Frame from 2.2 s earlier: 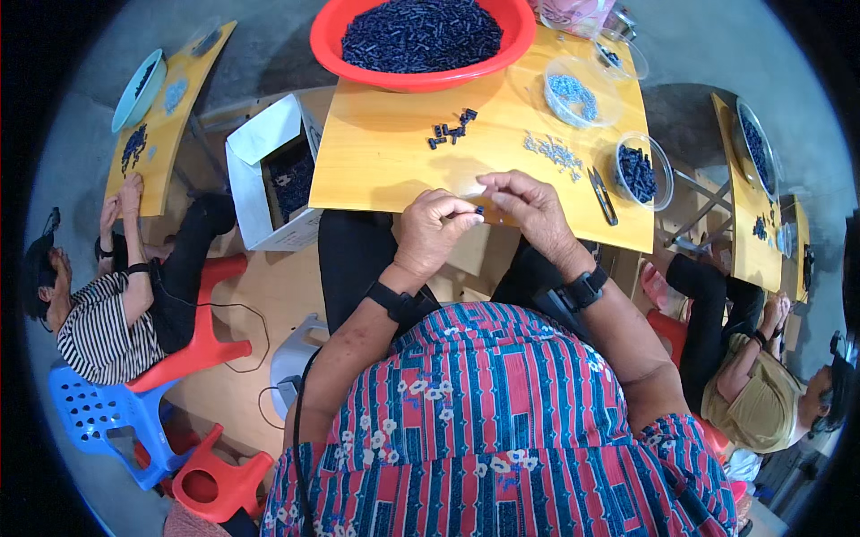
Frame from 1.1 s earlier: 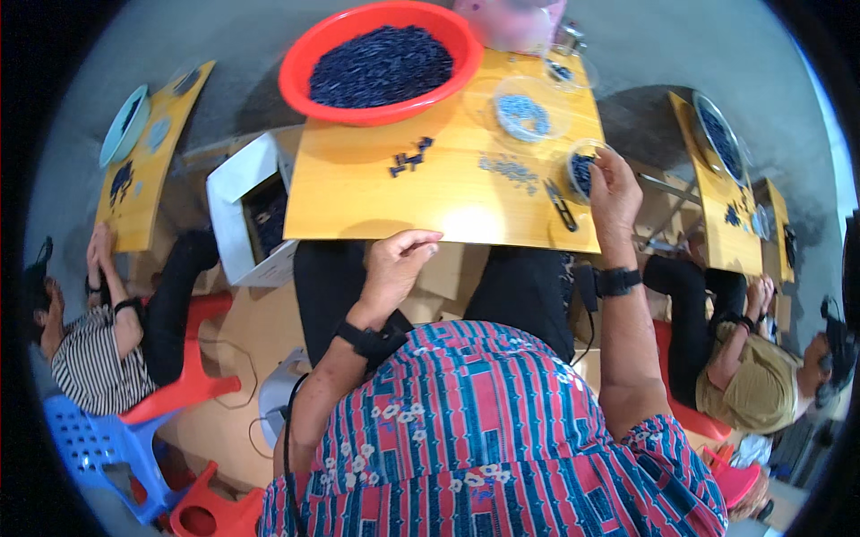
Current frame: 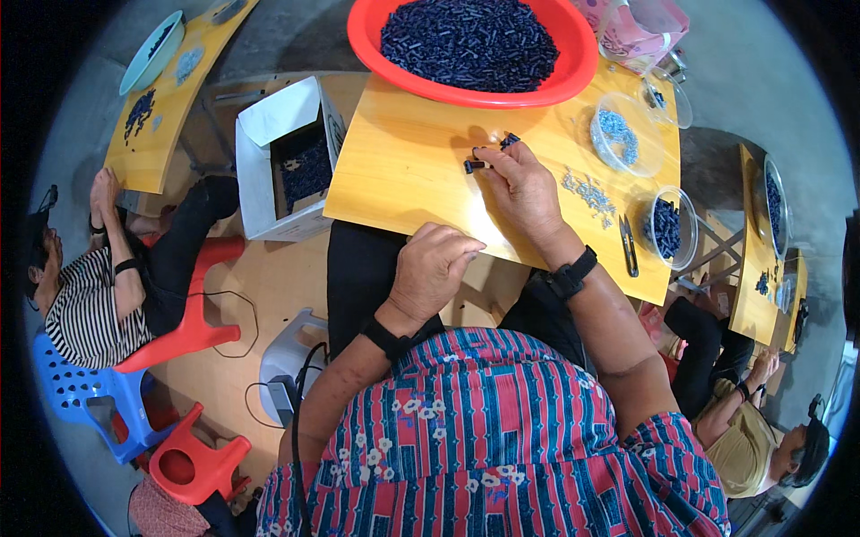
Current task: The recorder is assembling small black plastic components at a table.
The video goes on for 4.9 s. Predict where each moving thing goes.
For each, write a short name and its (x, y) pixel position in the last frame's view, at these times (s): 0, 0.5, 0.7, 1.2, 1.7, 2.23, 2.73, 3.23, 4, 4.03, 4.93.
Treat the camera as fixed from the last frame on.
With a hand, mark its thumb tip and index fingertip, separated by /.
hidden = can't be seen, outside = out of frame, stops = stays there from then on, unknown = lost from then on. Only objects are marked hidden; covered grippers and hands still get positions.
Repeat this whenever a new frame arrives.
small black plastic tube: (469, 166) (469, 166) (469, 166) (459, 179) (453, 192) (447, 207) (489, 247) (494, 259) (506, 253) (504, 249) (494, 237)
left hand: (471, 256)/(476, 245) (473, 254)/(477, 245) (472, 253)/(478, 244) (467, 248)/(473, 238) (441, 198)/(445, 184) (440, 210)/(448, 176) (480, 241)/(475, 195) (487, 253)/(486, 211) (491, 253)/(489, 246) (490, 251)/(488, 243) (482, 240)/(480, 233)
right hand: (489, 174)/(483, 158) (489, 178)/(483, 163) (483, 181)/(478, 164) (475, 188)/(472, 178) (477, 194)/(473, 186) (484, 200)/(477, 189) (489, 243)/(482, 229) (495, 253)/(491, 242) (510, 253)/(508, 245) (521, 247)/(520, 239) (594, 214)/(592, 213)

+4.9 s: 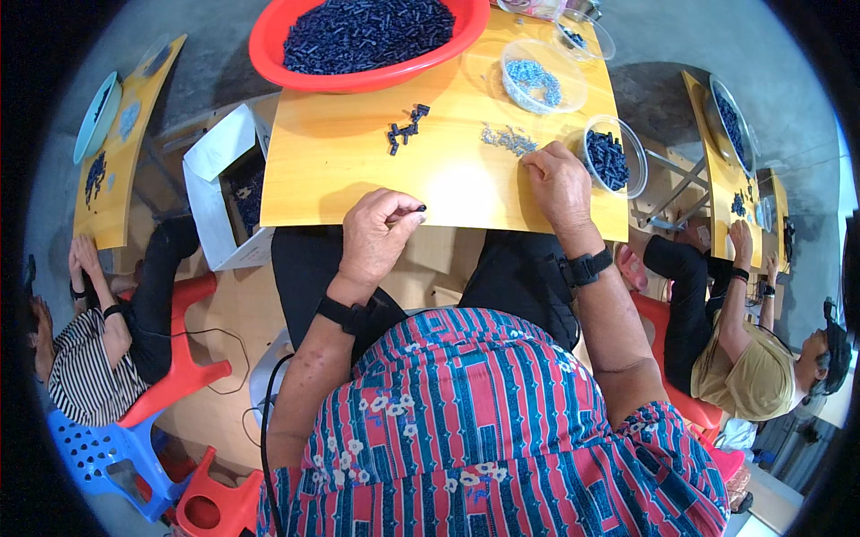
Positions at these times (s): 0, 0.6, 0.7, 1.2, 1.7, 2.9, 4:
right hand: (531, 165)/(528, 165) (480, 189)/(485, 192) (476, 189)/(480, 192) (442, 200)/(434, 179) (435, 206)/(431, 186) (443, 210)/(434, 201) (437, 158)/(425, 145)

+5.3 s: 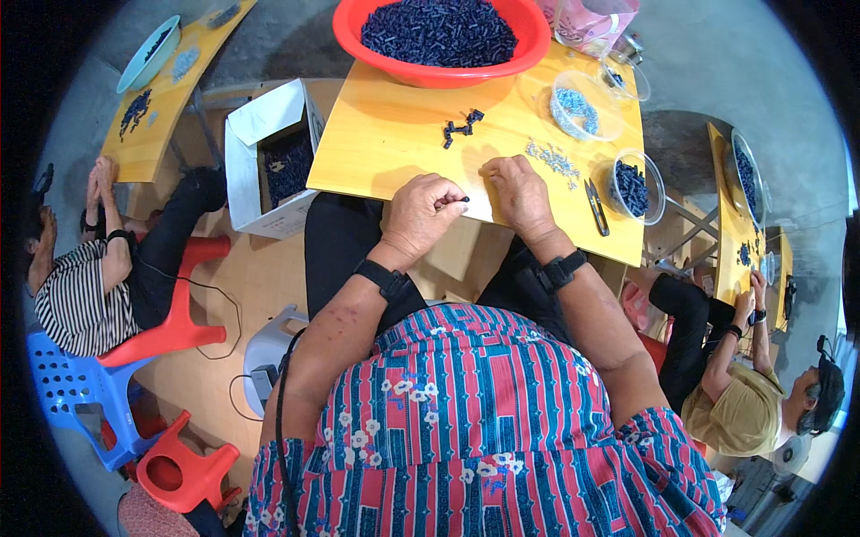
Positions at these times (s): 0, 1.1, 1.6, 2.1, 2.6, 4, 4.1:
right hand: (493, 181)/(491, 170) (487, 199)/(485, 183) (484, 197)/(482, 187) (485, 199)/(484, 193) (484, 206)/(478, 206) (491, 207)/(483, 201) (491, 208)/(484, 202)

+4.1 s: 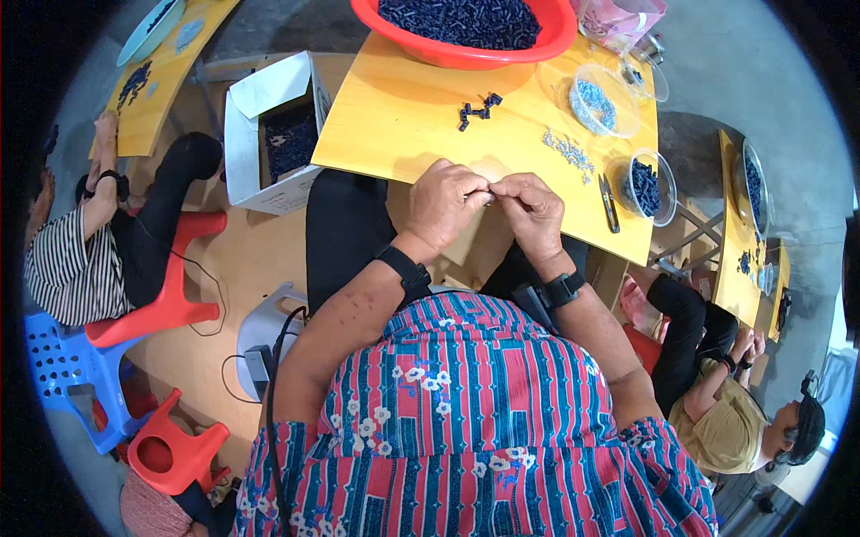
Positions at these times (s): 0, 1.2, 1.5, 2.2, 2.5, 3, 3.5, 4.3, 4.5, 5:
small black plastic tube: (464, 126) (464, 126) (464, 126) (464, 126) (464, 126) (464, 126) (464, 126) (484, 150) (489, 156) (499, 169)
left hand: (486, 197)/(482, 191) (477, 215)/(471, 193) (478, 213)/(473, 192) (484, 198)/(482, 199) (482, 203)/(482, 208) (467, 197)/(473, 192) (458, 186)/(461, 183) stops
right hand: (502, 194)/(495, 188) (414, 223)/(416, 173) (416, 223)/(416, 171) (490, 211)/(489, 181) (484, 215)/(484, 193) (626, 180)/(639, 166) (534, 168)/(527, 146) (482, 165)/(477, 151) (491, 171)/(486, 162) (499, 178)/(495, 163)

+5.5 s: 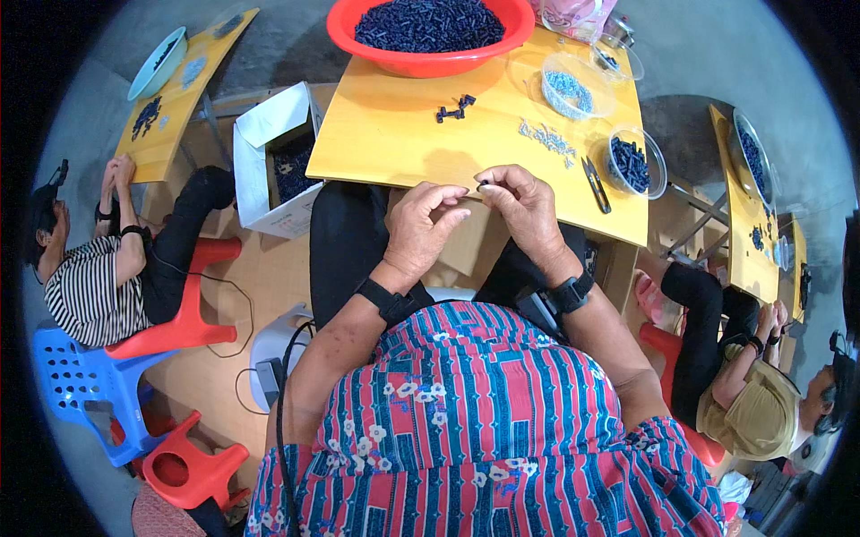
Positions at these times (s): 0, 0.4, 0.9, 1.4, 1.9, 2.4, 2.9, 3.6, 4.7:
small black plastic tube: (481, 184) (473, 219) (478, 221) (486, 221) (481, 220) (479, 224) (483, 225) (489, 234) (484, 240)
left hand: (464, 214)/(463, 196) (467, 221)/(465, 208) (469, 231)/(466, 222) (476, 234)/(473, 228) (472, 233)/(469, 230) (473, 237)/(470, 233) (476, 238)/(473, 235) (483, 243)/(483, 238) (483, 244)/(476, 239)
right hand: (484, 193)/(480, 181) (472, 222)/(471, 209) (475, 226)/(472, 216) (487, 231)/(482, 219) (572, 180)/(573, 175) (574, 180)/(575, 173) (562, 174)/(560, 176) (542, 182)/(548, 181) (497, 235)/(487, 217)

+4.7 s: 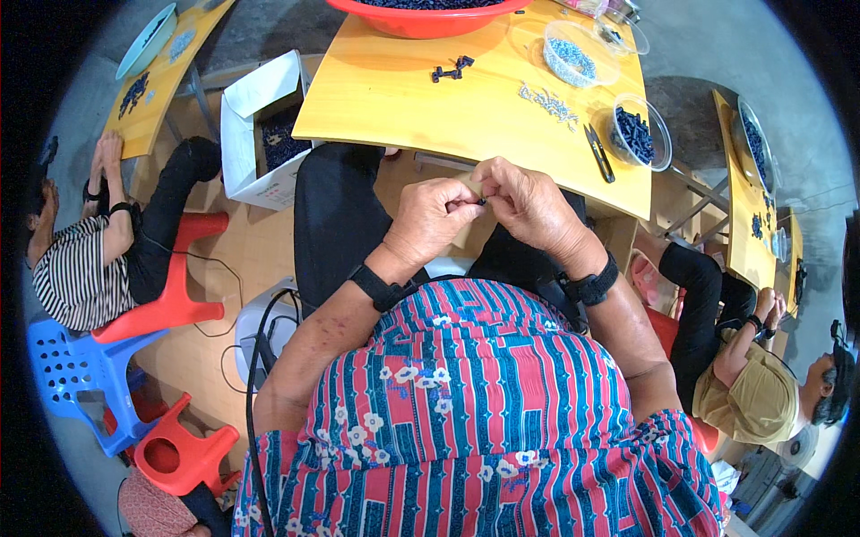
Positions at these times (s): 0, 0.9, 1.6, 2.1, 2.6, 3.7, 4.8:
small black plastic tube: (480, 201) (476, 190) (465, 154) (458, 140) stops
small black plastic cap: hidden hidden hidden hidden (470, 104) (474, 119) (472, 135)
left hand: (477, 209)/(471, 204) (473, 198)/(474, 195) (462, 161)/(460, 157) (455, 145)/(450, 141) stops
right hand: (493, 199)/(483, 180) (485, 194)/(479, 185) (488, 157)/(478, 141) (471, 99)/(469, 92) (481, 111)/(481, 103) (474, 124)/(477, 117) (479, 135)/(477, 123)

